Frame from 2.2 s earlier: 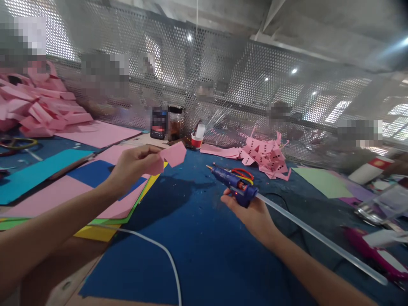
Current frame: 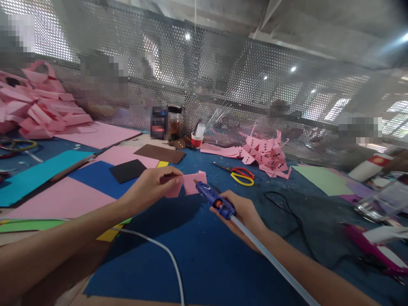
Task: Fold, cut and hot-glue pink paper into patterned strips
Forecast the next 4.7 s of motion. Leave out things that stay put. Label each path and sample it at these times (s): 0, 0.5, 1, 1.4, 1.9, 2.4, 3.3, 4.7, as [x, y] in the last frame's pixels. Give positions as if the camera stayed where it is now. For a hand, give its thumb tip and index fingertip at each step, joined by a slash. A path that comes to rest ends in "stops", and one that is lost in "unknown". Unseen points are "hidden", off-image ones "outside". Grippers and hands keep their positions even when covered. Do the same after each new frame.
folded pink paper piece: [186, 183] [186, 183] [186, 184] [186, 184] [185, 184] [185, 183] [157, 152] [158, 157]
blue hot glue gun: [215, 200] [215, 200] [215, 200] [215, 200] [216, 200] [216, 200] [206, 157] [200, 156]
left hand: [181, 178]/[184, 180] [181, 181]/[184, 181] [181, 180]/[185, 181] [181, 180]/[184, 180] [181, 180]/[184, 181] [181, 180]/[184, 181] [149, 152]/[153, 152] [152, 155]/[154, 155]
right hand: [216, 211]/[217, 204] [215, 212]/[217, 205] [216, 212]/[218, 205] [217, 211]/[219, 205] [217, 211]/[220, 205] [215, 211]/[220, 205] [200, 166]/[204, 169] [195, 164]/[199, 168]

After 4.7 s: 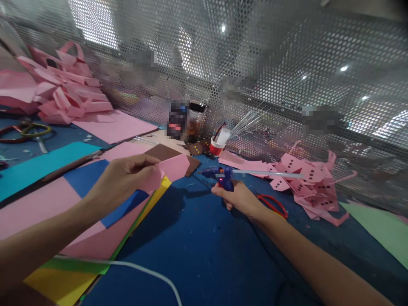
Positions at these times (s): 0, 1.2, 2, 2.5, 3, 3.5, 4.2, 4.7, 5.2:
folded pink paper piece: [166, 171] [191, 225] [192, 231] stops
blue hot glue gun: [219, 176] [242, 277] [235, 270] [236, 278] [236, 275] [236, 279] [235, 275] stops
left hand: [157, 169]/[161, 166] [186, 221]/[190, 217] [186, 226]/[191, 223] stops
right hand: [211, 188]/[215, 190] [236, 302]/[241, 281] [234, 292]/[233, 271] [238, 305]/[236, 278] [235, 300]/[236, 278] [237, 305]/[238, 289] [238, 302]/[240, 288] [238, 298]/[242, 288] [241, 300]/[243, 291]

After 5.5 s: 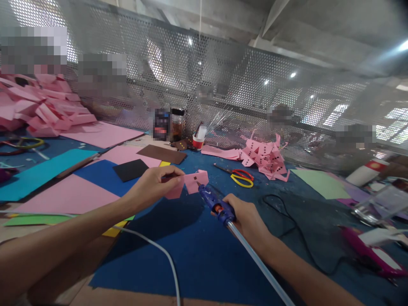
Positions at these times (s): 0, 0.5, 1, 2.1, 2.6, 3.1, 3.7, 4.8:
folded pink paper piece: [186, 183] [186, 182] [186, 182] [167, 162] [160, 159] [160, 161] [160, 161] [176, 170]
blue hot glue gun: [217, 205] [216, 204] [216, 204] [224, 168] [211, 165] [209, 165] [209, 164] [216, 189]
left hand: [183, 178]/[184, 180] [183, 178]/[185, 180] [182, 178]/[184, 180] [161, 159]/[164, 160] [154, 157]/[156, 158] [154, 159]/[155, 157] [155, 158]/[156, 158] [170, 167]/[175, 168]
right hand: [221, 217]/[222, 210] [222, 216]/[222, 211] [223, 216]/[222, 211] [216, 178]/[220, 182] [206, 172]/[213, 177] [205, 172]/[212, 177] [206, 172]/[211, 176] [204, 199]/[210, 203]

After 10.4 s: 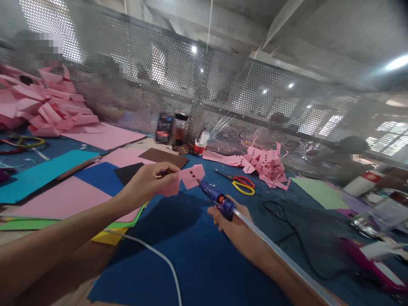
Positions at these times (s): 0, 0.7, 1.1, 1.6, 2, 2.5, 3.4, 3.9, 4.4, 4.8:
folded pink paper piece: [182, 179] [182, 179] [182, 179] [183, 180] [182, 179] [183, 179] [179, 174] [166, 166] stops
blue hot glue gun: [218, 199] [218, 199] [217, 199] [218, 199] [218, 199] [219, 199] [235, 184] [220, 169] [217, 174] [216, 173]
left hand: [178, 175]/[181, 174] [179, 174]/[181, 174] [177, 175]/[181, 174] [178, 175]/[181, 174] [179, 175]/[181, 175] [179, 176]/[182, 175] [176, 171]/[178, 171] [165, 164]/[164, 163] [160, 163]/[157, 162] [163, 163]/[160, 164]
right hand: [211, 208]/[216, 215] [210, 208]/[216, 213] [211, 209]/[217, 215] [210, 208]/[219, 216] [211, 208]/[221, 216] [212, 207]/[222, 216] [223, 194]/[225, 199] [215, 178]/[217, 183] [213, 180]/[216, 185] [213, 181]/[217, 185]

